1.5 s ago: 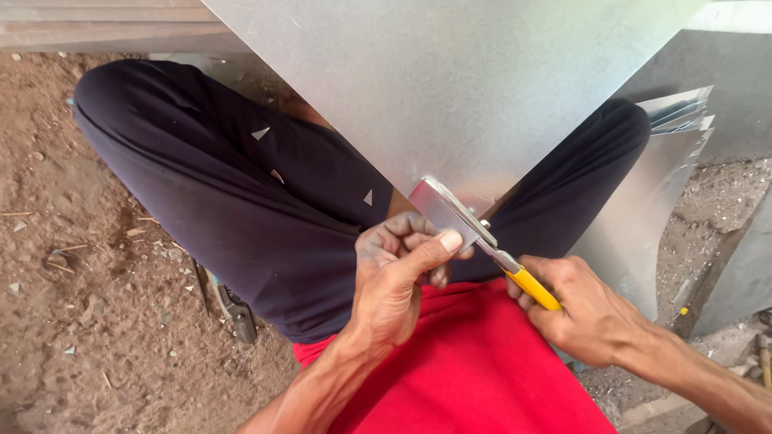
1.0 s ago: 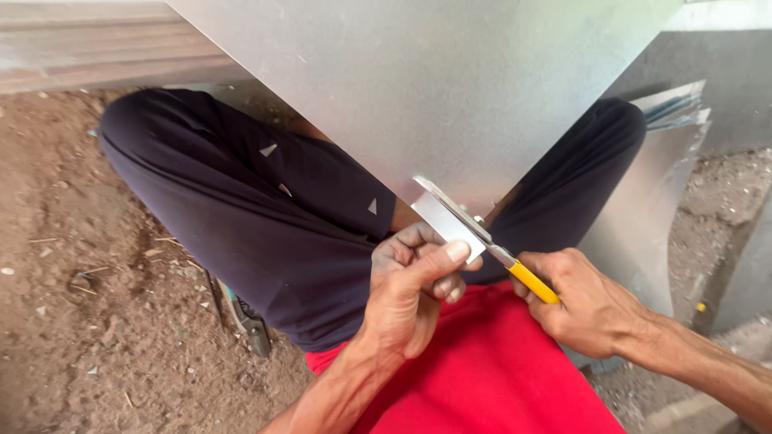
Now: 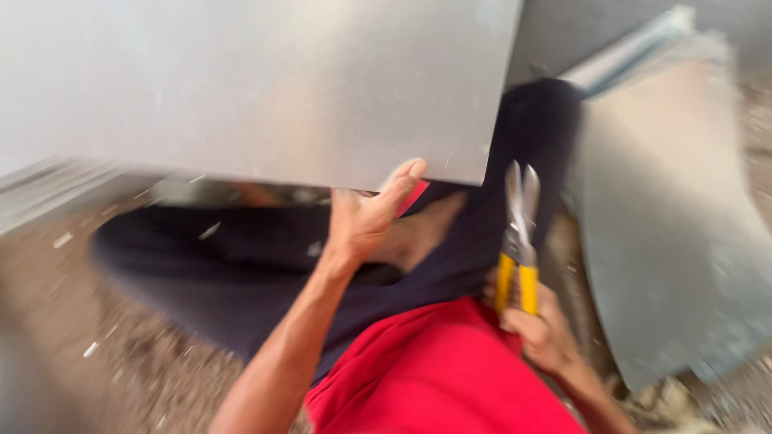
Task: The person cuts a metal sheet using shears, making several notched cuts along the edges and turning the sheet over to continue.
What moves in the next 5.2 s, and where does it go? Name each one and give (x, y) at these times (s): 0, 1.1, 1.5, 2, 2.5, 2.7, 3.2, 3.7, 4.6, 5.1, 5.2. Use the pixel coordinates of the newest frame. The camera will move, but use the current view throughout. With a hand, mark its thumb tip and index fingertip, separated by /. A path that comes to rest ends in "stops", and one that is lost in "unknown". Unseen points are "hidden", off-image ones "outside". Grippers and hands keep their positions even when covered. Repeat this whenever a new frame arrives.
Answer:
yellow-handled metal shears: (520, 241) (507, 197) (506, 198) (515, 246) (494, 219) (495, 213) (490, 244) (514, 244) (489, 206) (484, 235) (466, 246)
large metal sheet: (277, 78) (364, 89) (353, 91) (313, 86) (334, 100) (332, 96) (277, 95) (282, 112) (262, 124) (217, 111) (252, 86)
left hand: (417, 170)/(410, 159) (494, 162)/(489, 154) (493, 163)/(488, 152) (463, 168)/(445, 154) (472, 168)/(465, 162) (473, 167)/(466, 158) (485, 157)/(464, 149) (401, 218)/(405, 209) (383, 197)/(356, 189) (260, 167)/(281, 160) (288, 127)/(299, 127)
right hand: (511, 315)/(493, 282) (489, 271)/(480, 256) (484, 262)/(477, 259) (510, 336)/(486, 287) (491, 298)/(470, 255) (494, 284)/(483, 272) (492, 302)/(473, 278) (535, 310)/(511, 277) (545, 253)/(530, 241) (533, 278)/(525, 258) (512, 294)/(503, 270)

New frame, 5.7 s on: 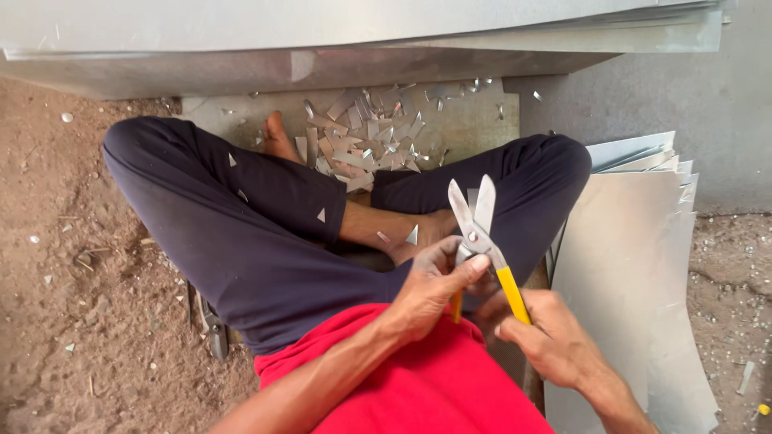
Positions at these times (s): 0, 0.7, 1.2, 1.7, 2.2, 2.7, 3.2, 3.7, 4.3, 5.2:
yellow-handled metal shears: (479, 247) (470, 241) (444, 243) (434, 236) (520, 219) (438, 235) (389, 214) (394, 214) (491, 236) (487, 223)
large metal sheet: (350, 18) (350, 18) (350, 18) (350, 18) outside (342, 27) (324, 60) (315, 65) (338, 95) (356, 87)
left hand: (485, 260)/(485, 255) (460, 285)/(469, 251) (440, 285)/(447, 240) (428, 290)/(437, 228) (18, 58)/outside (293, 172)/(294, 153) (301, 167)/(291, 133) (291, 151)/(289, 160) (454, 160)/(460, 166) (462, 166)/(465, 163)
right hand: (504, 325)/(497, 324) (513, 320)/(518, 276) (477, 326)/(446, 300) (487, 326)/(463, 280) (482, 307)/(472, 279) (454, 304)/(433, 281) (406, 281)/(390, 253) (411, 269)/(412, 270) (465, 298)/(456, 256) (470, 290)/(462, 264)

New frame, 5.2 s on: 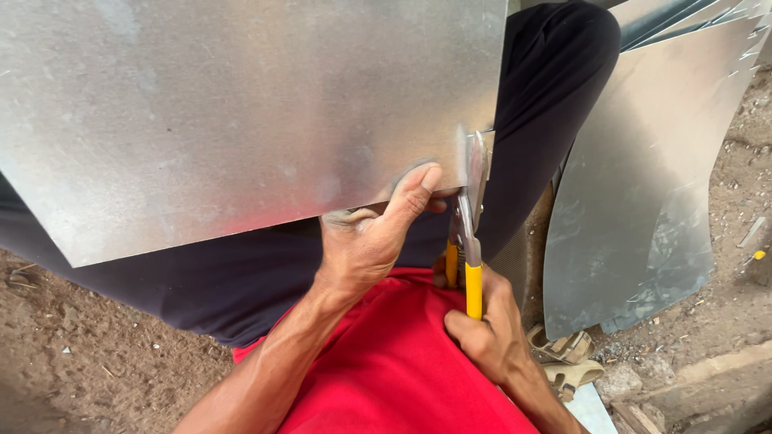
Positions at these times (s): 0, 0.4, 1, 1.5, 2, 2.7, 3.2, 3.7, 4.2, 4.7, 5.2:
yellow-handled metal shears: (468, 227) (478, 211) (578, 218) (506, 231) (507, 216) (408, 259) (388, 256) (466, 263) (506, 269) (411, 270) (432, 237)
large metal sheet: (247, 108) (223, 91) (242, 100) (339, 83) (326, 91) (242, 106) (233, 117) (288, 93) (291, 115) (461, 71) (472, 54)
left hand: (429, 183)/(433, 171) (410, 173)/(406, 167) (431, 206)/(416, 180) (498, 173)/(501, 157) (501, 169)/(500, 152) (276, 278)/(218, 210) (256, 289)/(212, 215) (409, 257)/(402, 248) (172, 235)/(188, 230) (306, 240)/(299, 215) (320, 256)/(288, 250)
right hand: (455, 319)/(444, 279) (493, 273)/(499, 251) (526, 289)/(516, 266) (472, 313)/(457, 281) (475, 291)/(469, 282) (468, 341)/(411, 262) (443, 318)/(423, 290) (468, 328)/(461, 312) (503, 323)/(498, 318) (448, 350)/(408, 291) (474, 288)/(471, 284)

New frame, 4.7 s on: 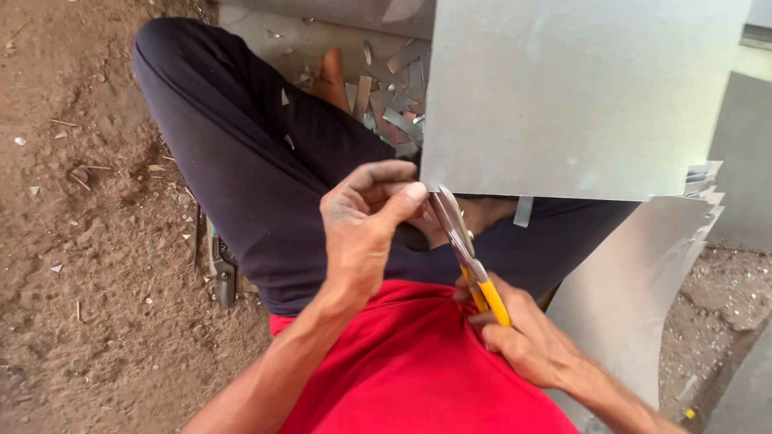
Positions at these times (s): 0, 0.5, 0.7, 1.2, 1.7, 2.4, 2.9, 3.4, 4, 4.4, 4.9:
yellow-handled metal shears: (468, 256) (481, 241) (494, 269) (480, 274) (458, 273) (514, 278) (513, 276) (513, 272) (512, 272) (510, 274) (505, 276)
large metal sheet: (579, 96) (596, 87) (594, 78) (605, 54) (593, 224) (626, 296) stops
left hand: (418, 188)/(412, 170) (433, 200)/(402, 191) (436, 81)/(454, 64) (497, 32)/(483, 64) (591, 315)/(571, 305) (500, 185)/(526, 183) (484, 177)/(487, 162) (483, 175)/(500, 136) (436, 225)/(454, 216) (385, 201)/(383, 171) (301, 161)/(296, 117)
right hand: (489, 330)/(457, 277) (510, 293)/(505, 290) (519, 330)/(511, 314) (477, 328)/(483, 316) (468, 337)/(469, 339) (509, 336)/(496, 329) (503, 332)/(495, 328) (501, 327)/(493, 323) (502, 327)/(492, 322) (498, 328)/(489, 321) (492, 329)/(485, 323)

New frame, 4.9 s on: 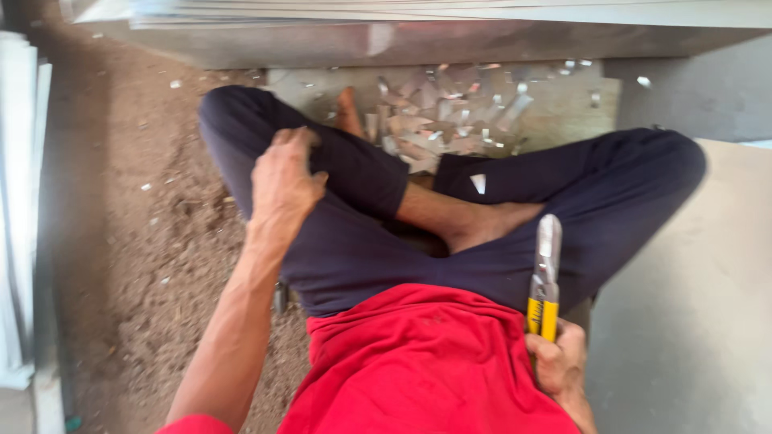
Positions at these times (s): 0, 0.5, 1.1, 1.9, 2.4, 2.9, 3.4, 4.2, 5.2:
yellow-handled metal shears: (545, 280) (542, 279) (536, 274) (407, 187) (339, 143) (468, 169) (534, 240) (483, 184) (556, 197)
large metal sheet: outside outside outside outside (85, 7) outside outside outside (445, 3)
left hand: (318, 175)/(309, 139) (308, 121)/(302, 88) (458, 148)/(461, 107) (213, 127)/(215, 114) (197, 138)/(180, 151) (132, 10)/(195, 49) (497, 83)/(488, 133) (441, 98)/(450, 99) (563, 112)/(563, 107)
right hand: (534, 337)/(528, 333) (532, 338)/(528, 337) (528, 334)/(526, 328) (443, 244)/(415, 214) (378, 180)/(372, 169) (505, 216)/(508, 206) (525, 296)/(526, 305) (467, 250)/(462, 242) (517, 260)/(511, 230)

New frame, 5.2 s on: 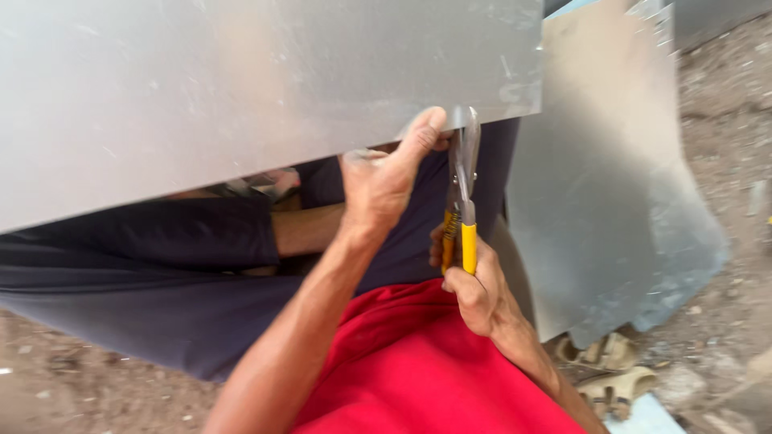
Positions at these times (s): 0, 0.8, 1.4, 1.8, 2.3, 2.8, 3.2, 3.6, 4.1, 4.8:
yellow-handled metal shears: (462, 195) (451, 212) (381, 251) (380, 251) (381, 248) (382, 239) (367, 258) (371, 245) (505, 240) (444, 189)
large metal sheet: (253, 84) (241, 86) (206, 127) (197, 133) (225, 122) (227, 109) (202, 113) (220, 106) (205, 76) (218, 73)
rectangular metal offcut: hidden hidden hidden hidden (267, 244) (278, 249) (247, 271) hidden hidden hidden
left hand: (434, 125)/(432, 114) (421, 125)/(422, 120) (247, 255)/(255, 249) (244, 262)/(258, 262) (280, 257)/(279, 264) (288, 260)/(287, 267) (254, 270)/(270, 264) (242, 241)/(234, 229) (253, 259)/(197, 166) (431, 124)/(426, 109)
right hand: (453, 274)/(436, 240) (445, 290)/(436, 286) (426, 325)/(386, 268) (421, 313)/(400, 279) (423, 301)/(411, 287) (428, 293)/(423, 282) (401, 300)/(402, 289) (419, 296)/(420, 292) (474, 290)/(469, 279) (425, 270)/(406, 222)

